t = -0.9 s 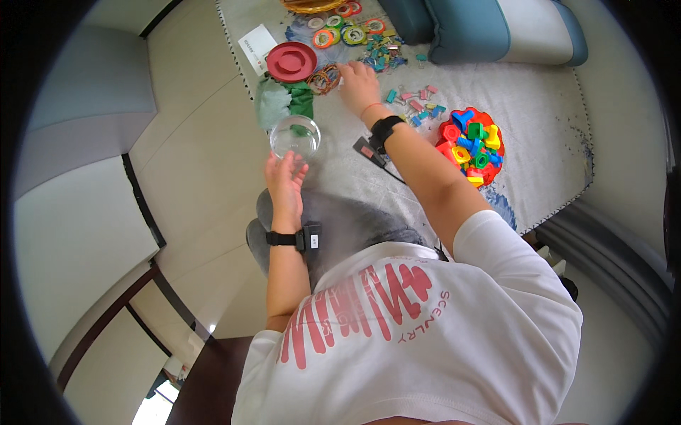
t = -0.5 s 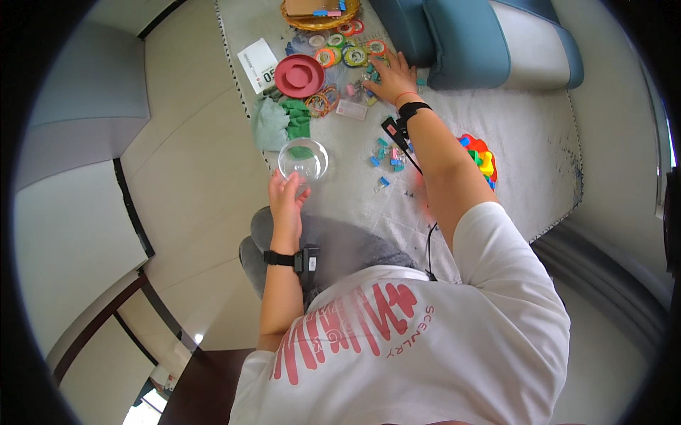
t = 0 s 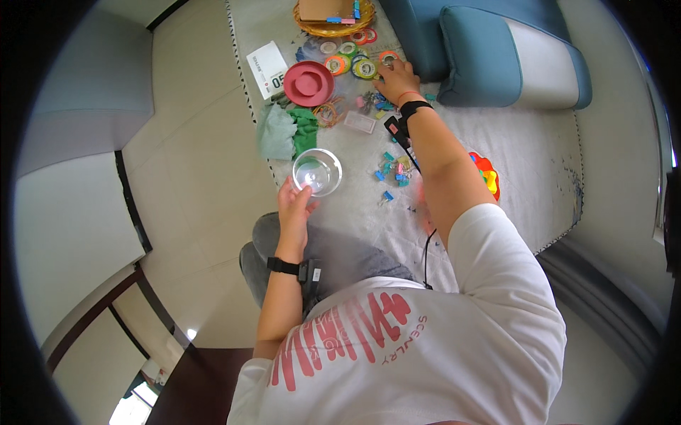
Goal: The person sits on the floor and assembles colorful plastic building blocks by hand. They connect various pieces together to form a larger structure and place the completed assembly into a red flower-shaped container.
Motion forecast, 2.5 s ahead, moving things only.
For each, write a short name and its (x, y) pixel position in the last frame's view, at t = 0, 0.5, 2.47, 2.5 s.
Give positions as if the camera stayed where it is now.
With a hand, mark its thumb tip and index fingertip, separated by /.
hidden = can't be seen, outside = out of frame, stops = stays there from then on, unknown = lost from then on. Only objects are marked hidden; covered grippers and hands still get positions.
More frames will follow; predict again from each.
clear round plastic container: (317, 172) (340, 160) (332, 167) (331, 168)
pile of colorful binder clips: (383, 96) (387, 188) stops
left hand: (306, 187)/(295, 176) (325, 168)/(329, 163) (314, 168)/(322, 168) (313, 169)/(321, 169)
right hand: (374, 83)/(378, 69) (382, 135)/(389, 127) (405, 111)/(429, 91) (402, 112)/(427, 92)

